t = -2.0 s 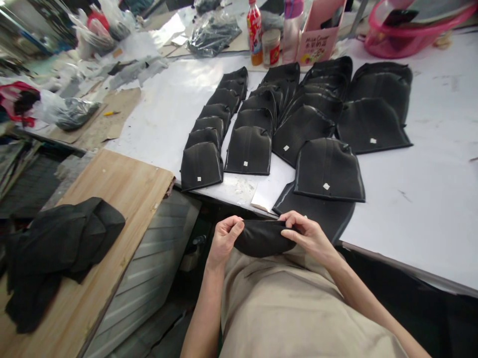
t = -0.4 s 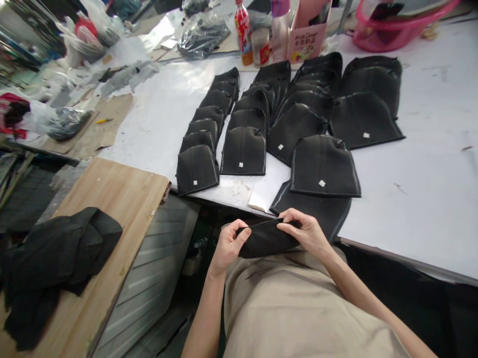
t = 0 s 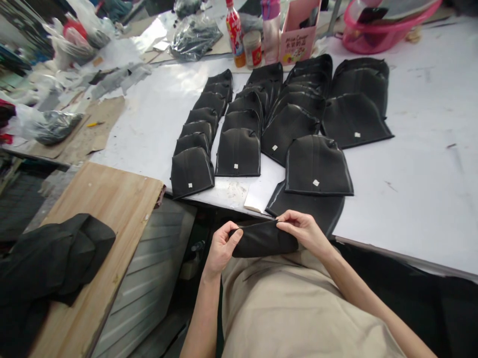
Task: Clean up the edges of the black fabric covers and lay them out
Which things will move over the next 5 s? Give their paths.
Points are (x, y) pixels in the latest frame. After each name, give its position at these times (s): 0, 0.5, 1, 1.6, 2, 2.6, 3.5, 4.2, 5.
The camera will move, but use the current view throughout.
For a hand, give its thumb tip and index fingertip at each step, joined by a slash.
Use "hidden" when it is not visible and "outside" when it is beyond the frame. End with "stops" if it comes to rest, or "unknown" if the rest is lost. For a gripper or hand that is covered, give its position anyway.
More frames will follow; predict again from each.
black fabric cover: (262, 239) (261, 240) (267, 240) (264, 241) (264, 241) (263, 242) (270, 245) (265, 246) (271, 244)
left hand: (241, 230)/(238, 237) (238, 230)/(236, 237) (238, 232)/(236, 237) (238, 233)/(236, 241) (238, 234)/(236, 240) (239, 235)/(237, 242) (269, 228)/(266, 237) (268, 226)/(263, 230) (270, 229)/(267, 235)
right hand: (277, 224)/(279, 226) (278, 221)/(275, 227) (282, 216)/(284, 227) (279, 222)/(285, 229) (279, 218)/(283, 225) (279, 217)/(283, 225) (271, 228)/(277, 231) (276, 228)/(272, 235) (271, 224)/(273, 219)

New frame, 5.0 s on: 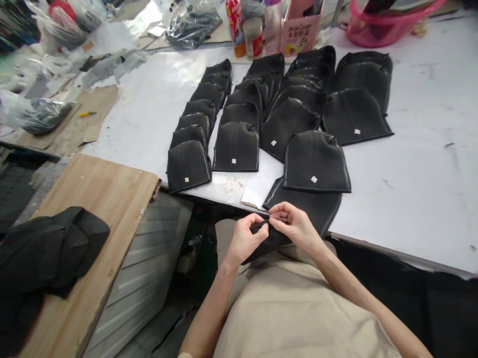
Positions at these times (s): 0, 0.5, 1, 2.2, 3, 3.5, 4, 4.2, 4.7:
right hand: (269, 220)/(271, 215) (271, 225)/(269, 216) (273, 226)/(270, 217) (273, 234)/(272, 231) (278, 224)/(278, 227) (278, 224)/(279, 227) (271, 230)/(273, 226) (270, 235)/(273, 229) (271, 231)/(276, 229)

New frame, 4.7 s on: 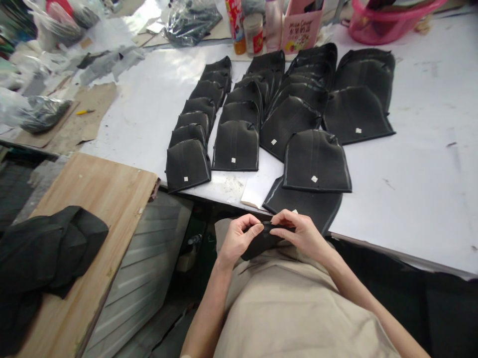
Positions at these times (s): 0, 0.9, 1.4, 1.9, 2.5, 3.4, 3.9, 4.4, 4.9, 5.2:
black fabric cover: (264, 241) (265, 242) (265, 244) (266, 243) (255, 233) (250, 237) (214, 245) (6, 249) stops
black fabric cover: (307, 206) (307, 206) (307, 206) (307, 206) (307, 206) (307, 206) (307, 206) (307, 206) (302, 201) (297, 212)
left hand: (264, 224)/(259, 231) (263, 225)/(259, 233) (264, 225)/(261, 232) (264, 228)/(259, 234) (223, 215)/(224, 224) (223, 218)/(221, 232) (224, 231)/(236, 224) (40, 257)/(45, 255) (273, 224)/(274, 221) (295, 218)/(293, 218)
right hand: (271, 231)/(275, 229) (271, 226)/(273, 231) (268, 231)/(274, 231) (266, 228)/(270, 231) (286, 211)/(289, 221) (286, 204)/(282, 215) unknown

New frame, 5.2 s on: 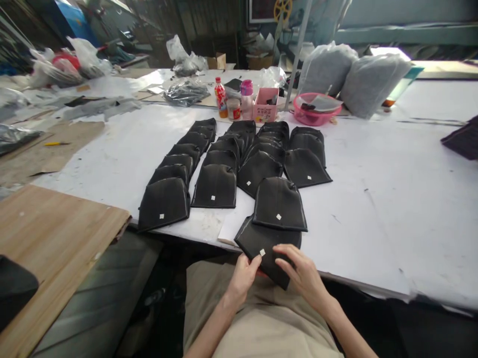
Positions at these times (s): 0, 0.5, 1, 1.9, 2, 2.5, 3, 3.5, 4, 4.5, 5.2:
black fabric cover: (269, 247) (244, 253) (238, 253) (263, 259) (263, 255) (253, 272) (239, 265) (234, 264) (235, 271) stops
black fabric cover: (280, 204) (288, 196) stops
left hand: (266, 252)/(265, 253) (232, 261)/(232, 251) (223, 267)/(226, 253) (218, 278)/(213, 280) (212, 278)/(205, 285) (207, 252)/(211, 250) (198, 251)/(206, 249) (197, 257)/(204, 255) (198, 258)/(205, 259) (196, 260)/(201, 265) (189, 261)/(193, 260)
right hand: (278, 257)/(272, 250) (299, 219)/(298, 224) (262, 234)/(266, 232) (284, 250)/(291, 248) (287, 247)/(294, 246) (258, 243)/(260, 240) (260, 231)/(256, 224) (255, 238)/(258, 237) (257, 235)/(261, 243) (257, 234)/(262, 246) (253, 245)/(257, 253)

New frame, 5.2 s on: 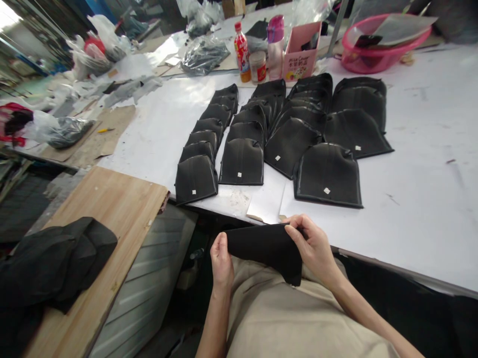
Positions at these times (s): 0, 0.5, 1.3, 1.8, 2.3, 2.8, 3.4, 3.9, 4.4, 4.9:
black fabric cover: (265, 248) (265, 248) (271, 256) (271, 261) (276, 258) (278, 260) (279, 260) (276, 258) (273, 250) (274, 252)
left hand: (222, 234)/(226, 233) (232, 233)/(229, 228) (267, 235)/(266, 249) (273, 239)/(271, 243) (274, 241)/(273, 247) (276, 244)/(275, 251) (276, 244)/(275, 251) (274, 242)/(274, 249) (282, 249)/(277, 251) (283, 249)/(275, 255)
right hand: (288, 225)/(292, 234) (278, 234)/(283, 242) (272, 247)/(282, 244) (271, 248)/(278, 252) (278, 240)/(280, 238) (282, 243)/(281, 236) (280, 241)/(278, 235) (282, 252)/(285, 252) (285, 243)/(285, 247) (285, 243)/(287, 246)

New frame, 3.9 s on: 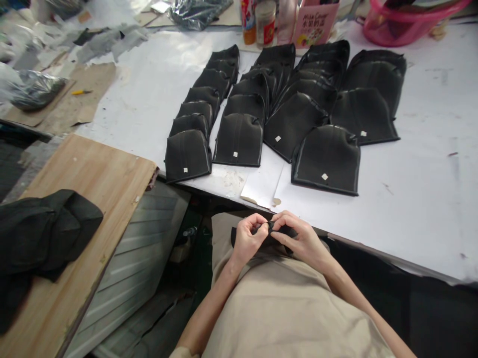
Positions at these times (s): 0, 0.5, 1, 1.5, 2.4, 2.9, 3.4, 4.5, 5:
black fabric cover: (267, 239) (265, 232) (266, 233) (263, 233) (268, 234) (267, 235) (266, 238) (254, 231) (253, 232)
left hand: (267, 224)/(266, 231) (274, 231)/(269, 233) (275, 231)/(266, 236) (278, 231)/(266, 235) (271, 229)/(265, 231) (272, 228)/(268, 232) (268, 224)/(265, 235) (232, 215)/(230, 226) (235, 216)/(231, 227)
right hand: (274, 233)/(277, 234) (278, 225)/(277, 229) (277, 225)/(279, 228) (272, 231)/(274, 231) (276, 224)/(278, 228) (276, 224)/(277, 229) (272, 227)/(274, 230) (282, 216)/(285, 223) (275, 221)/(280, 222)

